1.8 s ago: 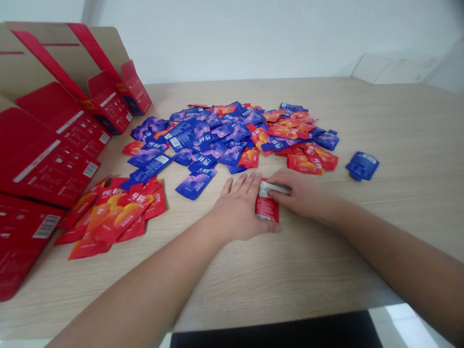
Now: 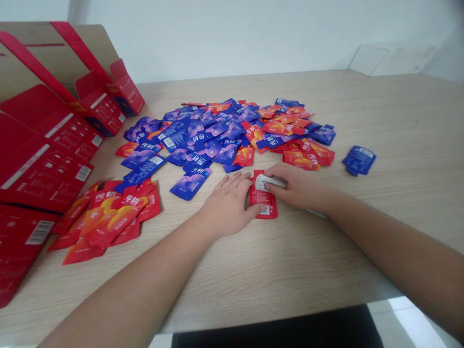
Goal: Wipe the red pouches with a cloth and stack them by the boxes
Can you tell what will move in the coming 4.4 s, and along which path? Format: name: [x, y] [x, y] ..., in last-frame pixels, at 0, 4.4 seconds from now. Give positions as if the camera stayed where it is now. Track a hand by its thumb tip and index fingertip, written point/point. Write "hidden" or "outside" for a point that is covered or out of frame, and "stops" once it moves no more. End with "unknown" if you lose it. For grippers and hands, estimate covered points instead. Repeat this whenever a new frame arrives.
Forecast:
left hand: [263, 207]/[254, 184] [262, 247]/[242, 264]

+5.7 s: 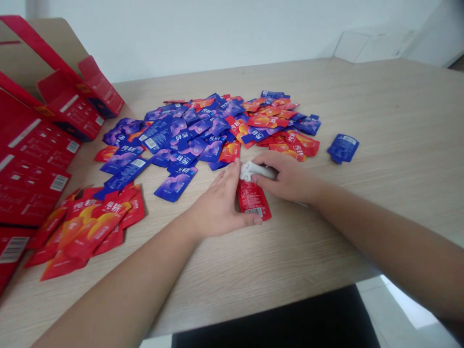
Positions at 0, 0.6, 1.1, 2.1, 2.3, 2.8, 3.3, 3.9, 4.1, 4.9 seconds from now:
white cloth: [254, 171] [254, 201] [253, 181] [256, 164] [259, 163] [259, 197] [262, 158] [267, 159] stops
red pouch: [253, 198] [252, 198] [253, 192] [254, 192] [255, 193] [254, 193] [260, 189] [184, 216] [73, 196] [86, 225]
left hand: [262, 223]/[244, 163] [260, 230]/[250, 168] [252, 199]/[248, 168] [261, 211]/[240, 168] [249, 195]/[250, 179] [241, 197]/[249, 171] [274, 225]/[268, 196] [170, 223]/[180, 200] [74, 217]/[81, 200] [235, 202]/[232, 179]
right hand: [255, 178]/[249, 170] [255, 203]/[245, 199] [254, 187]/[247, 179] [254, 169]/[251, 164] [257, 169]/[254, 163] [262, 202]/[254, 198] [259, 163]/[259, 160] [264, 161]/[265, 159] stops

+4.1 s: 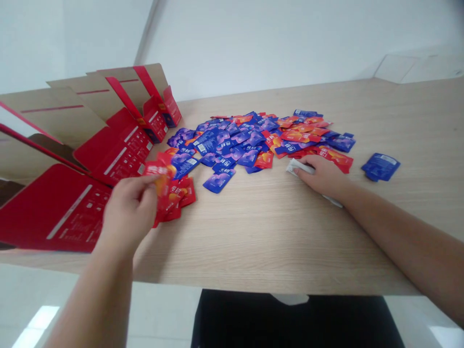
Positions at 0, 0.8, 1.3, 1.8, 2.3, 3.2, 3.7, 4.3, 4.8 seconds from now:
white cloth: [297, 167] [299, 167] [303, 163] [302, 162] [301, 162] [301, 162] [300, 163] [291, 194] [283, 181]
red pouch: [160, 176] [161, 198] stops
red pouch: hidden hidden hidden hidden hidden hidden [288, 199] [279, 204] [278, 203]
left hand: [159, 189]/[161, 180] [267, 200]/[265, 181] [272, 161]/[270, 152] [284, 154]/[288, 142] [289, 158]/[282, 143] [269, 162]/[274, 152] [305, 235]/[301, 204] [284, 222]/[273, 177] [292, 222]/[271, 180]
right hand: [295, 171]/[295, 169] [296, 169]/[296, 167] [300, 165]/[301, 164] [300, 163]/[300, 161] [299, 164]/[298, 160] [299, 165]/[297, 161] [298, 167]/[297, 162] [292, 200]/[284, 192] [282, 183]/[278, 178]

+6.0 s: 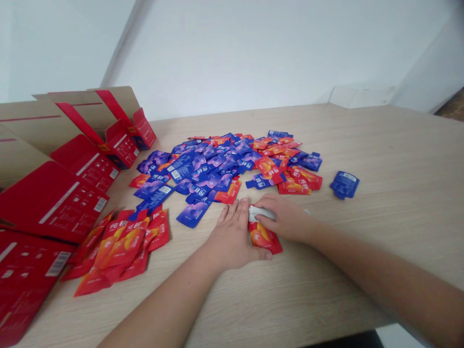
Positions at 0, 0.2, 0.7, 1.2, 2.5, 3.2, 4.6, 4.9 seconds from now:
white cloth: [260, 214] [260, 210] [263, 226] [265, 208] [267, 237] [269, 216] [275, 193] [274, 195]
red pouch: [264, 235] [264, 234] [265, 232] [264, 232] [265, 231] [266, 233] [256, 216] [266, 231]
left hand: [272, 260]/[248, 202] [272, 259]/[249, 202] [273, 259]/[253, 203] [274, 258]/[252, 202] [274, 264]/[258, 207] [274, 260]/[256, 208] [253, 223]/[259, 203] [265, 239]/[268, 221]
right hand: [258, 217]/[253, 212] [259, 214]/[253, 207] [265, 232]/[256, 226] [266, 213]/[260, 206] [271, 244]/[262, 240] [271, 221]/[263, 213] [273, 198]/[272, 194] [273, 200]/[271, 195]

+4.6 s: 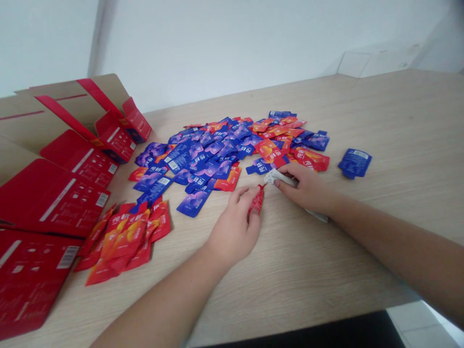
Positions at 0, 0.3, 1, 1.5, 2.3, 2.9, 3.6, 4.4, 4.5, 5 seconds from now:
white cloth: [276, 177] [275, 179] [272, 192] [263, 208] [266, 194] [266, 194] [265, 182] [263, 187] [263, 183] [278, 175]
red pouch: [257, 202] [268, 216] [263, 212] [262, 211] [260, 211] [264, 210] [264, 209] [265, 210] [264, 209] [256, 204]
left hand: [253, 210]/[259, 188] [267, 225]/[270, 206] [277, 238]/[254, 190] [277, 236]/[250, 188] [268, 230]/[256, 187] [267, 229]/[253, 188] [271, 228]/[250, 188] [273, 232]/[251, 193] [274, 233]/[252, 196] [263, 211]/[257, 203]
right hand: [275, 182]/[273, 178] [275, 184]/[272, 180] [274, 198]/[271, 190] [263, 213]/[254, 210] [266, 199]/[258, 192] [269, 200]/[262, 193] [265, 186]/[262, 181] [264, 190]/[257, 187] [265, 186]/[259, 181] [270, 179]/[266, 173]

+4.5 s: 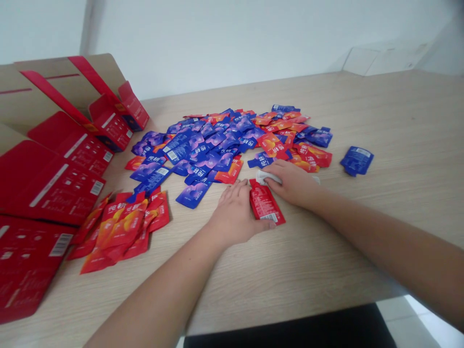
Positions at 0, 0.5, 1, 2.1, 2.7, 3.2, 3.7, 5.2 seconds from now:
white cloth: [265, 177] [280, 170] [270, 170] [271, 173] [272, 173] [270, 177] [263, 211] [267, 173]
red pouch: [265, 203] [260, 197] [133, 214] [126, 224] stops
red pouch: [229, 171] [229, 171] [229, 171] [240, 175] [250, 192] [261, 205] [261, 206] [262, 214]
left hand: [275, 226]/[254, 189] [266, 203]/[260, 195] [137, 218]/[138, 204] [255, 193]/[246, 183] [250, 200]/[244, 197] [262, 215]/[258, 197] [271, 227]/[252, 185] [275, 237]/[260, 194]
right hand: [267, 180]/[261, 175] [272, 173]/[268, 167] [271, 174]/[267, 166] [273, 176]/[267, 168] [273, 176]/[267, 168] [272, 181]/[264, 173] [266, 214]/[255, 208] [267, 177]/[264, 170]

